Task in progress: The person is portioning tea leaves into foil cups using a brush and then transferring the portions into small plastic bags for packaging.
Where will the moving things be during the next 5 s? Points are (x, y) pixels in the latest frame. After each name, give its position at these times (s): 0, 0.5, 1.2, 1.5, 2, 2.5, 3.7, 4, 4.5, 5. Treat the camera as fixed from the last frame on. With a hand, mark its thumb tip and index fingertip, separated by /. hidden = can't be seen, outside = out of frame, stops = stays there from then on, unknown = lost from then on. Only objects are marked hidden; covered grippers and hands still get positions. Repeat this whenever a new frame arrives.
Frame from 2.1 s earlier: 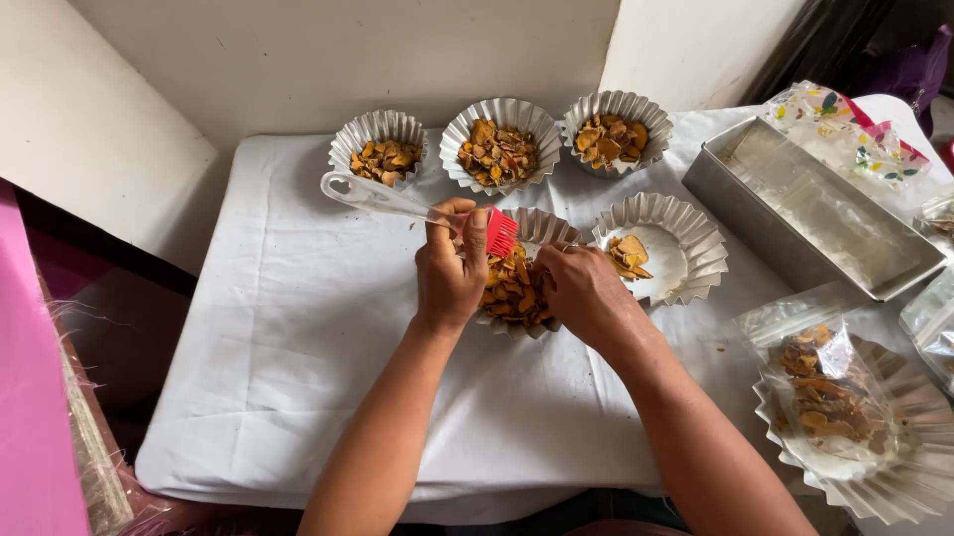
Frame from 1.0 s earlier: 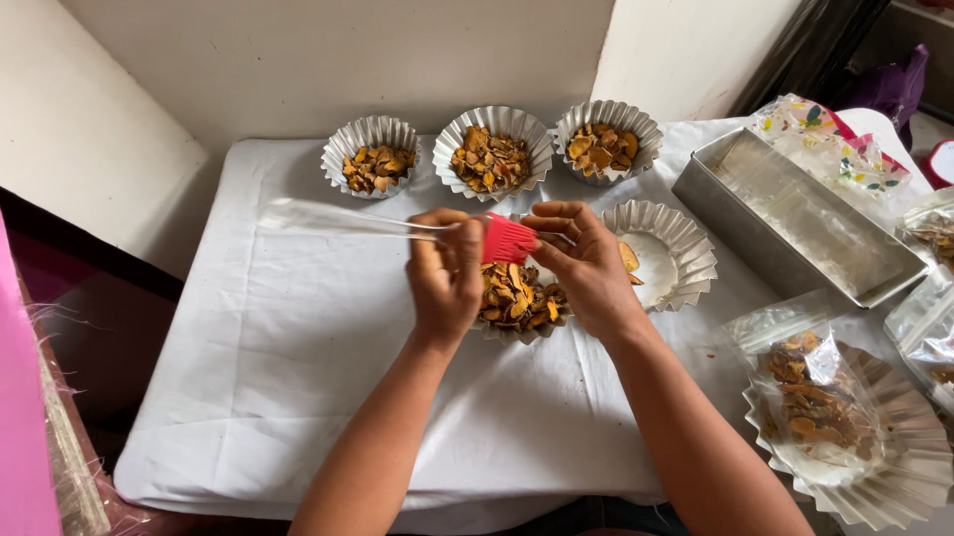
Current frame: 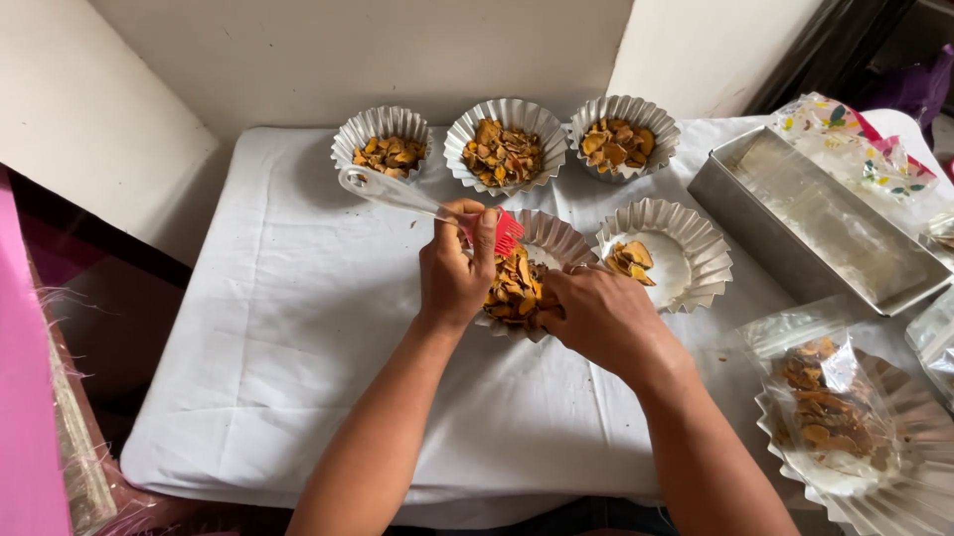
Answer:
red silicone brush with clear handle: (435, 210) (438, 207) (455, 220) (465, 234) (449, 220) (450, 219) (444, 211) (448, 211) (446, 219) (483, 247)
left hand: (491, 216)/(478, 212) (487, 213)/(480, 214) (522, 231)/(505, 224) (528, 239)/(514, 233) (514, 227)/(495, 218) (513, 225)/(493, 216) (505, 220)/(486, 213) (507, 220)/(488, 214) (517, 230)/(501, 223) (537, 244)/(525, 241)
right hand: (545, 319)/(556, 309) (550, 284)/(543, 273) (560, 250)/(558, 214) (554, 248)/(553, 209) (629, 248)/(631, 223) (541, 287)/(540, 276) (604, 237)/(607, 216) (545, 302)/(544, 294) (551, 270)/(547, 258) (567, 249)/(564, 240)

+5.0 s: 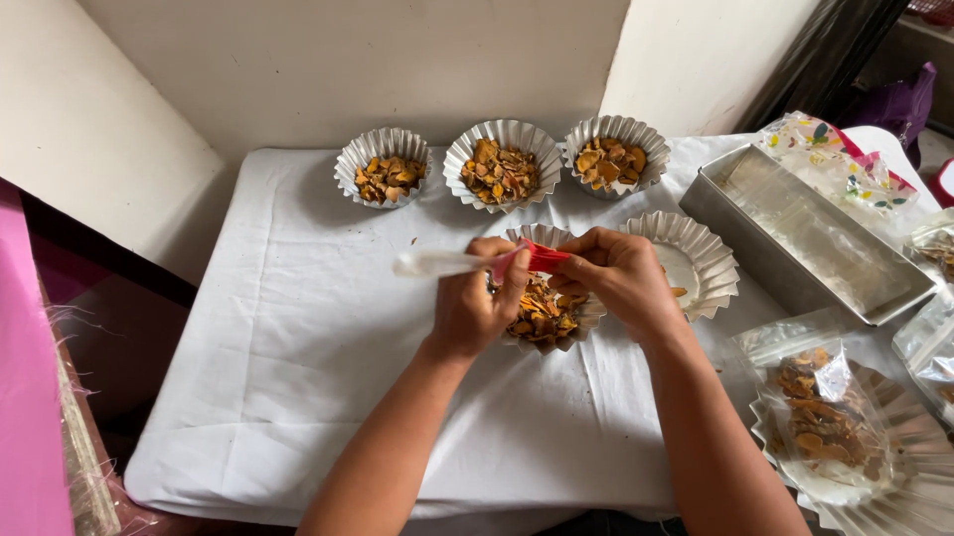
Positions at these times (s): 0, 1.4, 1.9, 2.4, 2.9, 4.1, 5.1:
red silicone brush with clear handle: (480, 262) (469, 251) (445, 252) (437, 244) (444, 242) (446, 239) (434, 243)
left hand: (531, 259)/(520, 256) (519, 246)/(508, 241) (509, 244)/(494, 237) (499, 238)/(484, 233) (503, 240)/(488, 235) (506, 239)/(491, 234) (500, 245)/(486, 236)
right hand: (561, 263)/(559, 254) (535, 268)/(527, 239) (551, 259)/(547, 243) (583, 276)/(573, 248) (519, 298)/(515, 294) (573, 268)/(571, 253) (545, 271)/(537, 259)

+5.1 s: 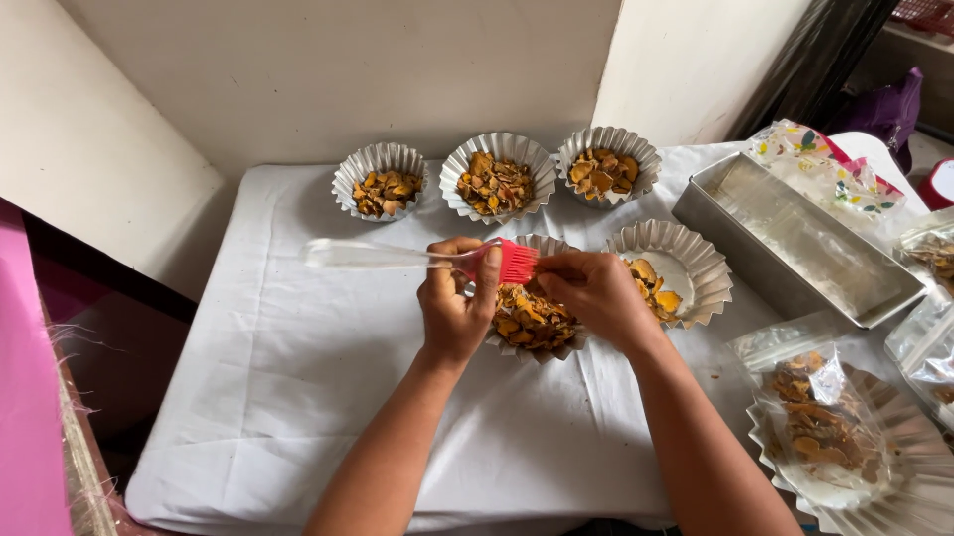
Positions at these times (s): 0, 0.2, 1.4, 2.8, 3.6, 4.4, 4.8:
red silicone brush with clear handle: (429, 259) (452, 259) (447, 255) (433, 240) (416, 263) (434, 255) (443, 253)
right hand: (539, 283)/(532, 271) (545, 271)/(544, 261) (512, 326)/(514, 317) (606, 272)/(602, 243) (549, 252)/(528, 246) (555, 308)/(561, 284) (541, 315)/(542, 310)

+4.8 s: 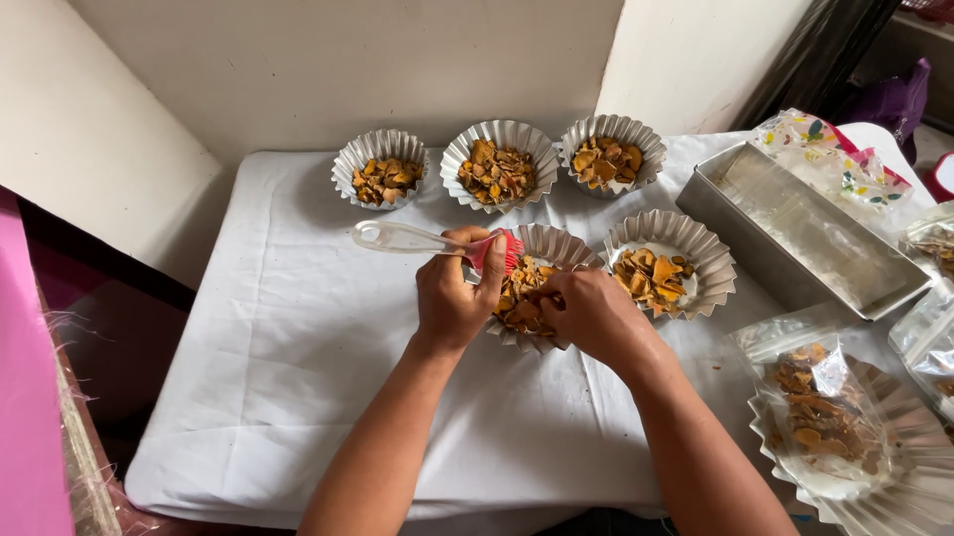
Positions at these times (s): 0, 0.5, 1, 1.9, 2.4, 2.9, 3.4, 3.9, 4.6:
red silicone brush with clear handle: (444, 243) (466, 260) (449, 245) (433, 249) (451, 252) (449, 241) (448, 237) (432, 233) (442, 225)
left hand: (501, 242)/(487, 240) (524, 258)/(509, 255) (507, 244)/(494, 244) (501, 246)/(489, 245) (516, 253)/(502, 248) (509, 243)/(494, 240) (506, 240)/(491, 238) (494, 238)/(480, 235) (498, 234)/(482, 232)
right hand: (542, 307)/(543, 301) (556, 261)/(548, 262) (638, 246)/(643, 232) (547, 277)/(542, 266) (545, 270)/(543, 259) (646, 259)/(649, 245) (531, 307)/(541, 289) (539, 273)/(535, 260) (600, 230)/(607, 214)

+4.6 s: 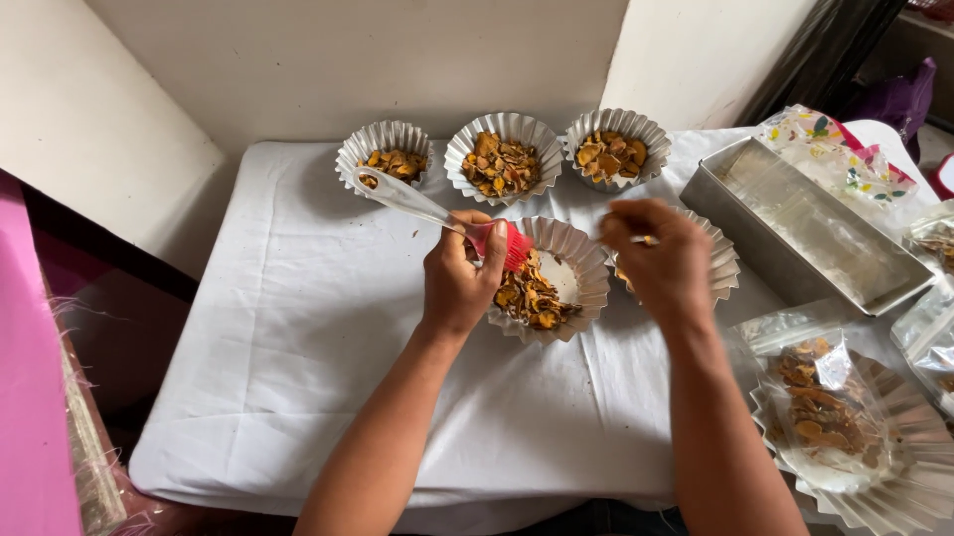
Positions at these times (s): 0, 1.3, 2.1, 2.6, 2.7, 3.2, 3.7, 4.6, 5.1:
red silicone brush with clear handle: (446, 217) (437, 225) (441, 229) (447, 232) (447, 231) (453, 242) (434, 242) (426, 235) (428, 234)
left hand: (502, 228)/(486, 226) (497, 230)/(484, 228) (503, 231)/(486, 226) (508, 235)/(493, 231) (509, 235)/(494, 231) (516, 242)/(502, 237) (504, 240)/(490, 232) (496, 232)/(477, 223) (500, 232)/(481, 223)
right hand: (603, 226)/(611, 210) (547, 252)/(548, 240) (624, 258)/(626, 233) (544, 311)/(547, 300) (537, 301)/(541, 292) (562, 238)/(542, 230) (558, 261)/(539, 234) (510, 304)/(504, 268) (528, 279)/(526, 277)

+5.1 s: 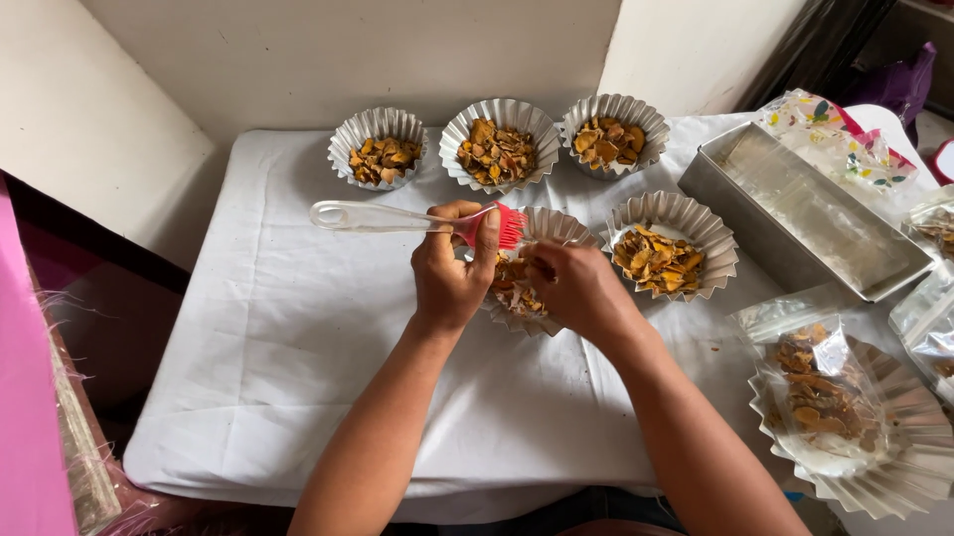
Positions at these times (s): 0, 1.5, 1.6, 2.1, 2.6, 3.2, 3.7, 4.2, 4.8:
red silicone brush with clear handle: (423, 222) (431, 241) (465, 230) (427, 208) (434, 206) (426, 206) (451, 234) (415, 223) (426, 220)
left hand: (496, 219)/(477, 211) (518, 236)/(503, 226) (534, 238)/(521, 235) (495, 219)/(480, 217) (502, 219)/(485, 216) (495, 214)/(478, 210) (517, 235)/(505, 233) (485, 216)/(467, 207) (497, 220)/(479, 212)
right hand: (525, 268)/(523, 266) (550, 236)/(539, 221) (549, 236)/(538, 221) (554, 244)/(538, 229) (619, 243)/(621, 202) (523, 275)/(526, 270) (552, 235)/(538, 222) (587, 220)/(581, 209) (607, 235)/(607, 221)

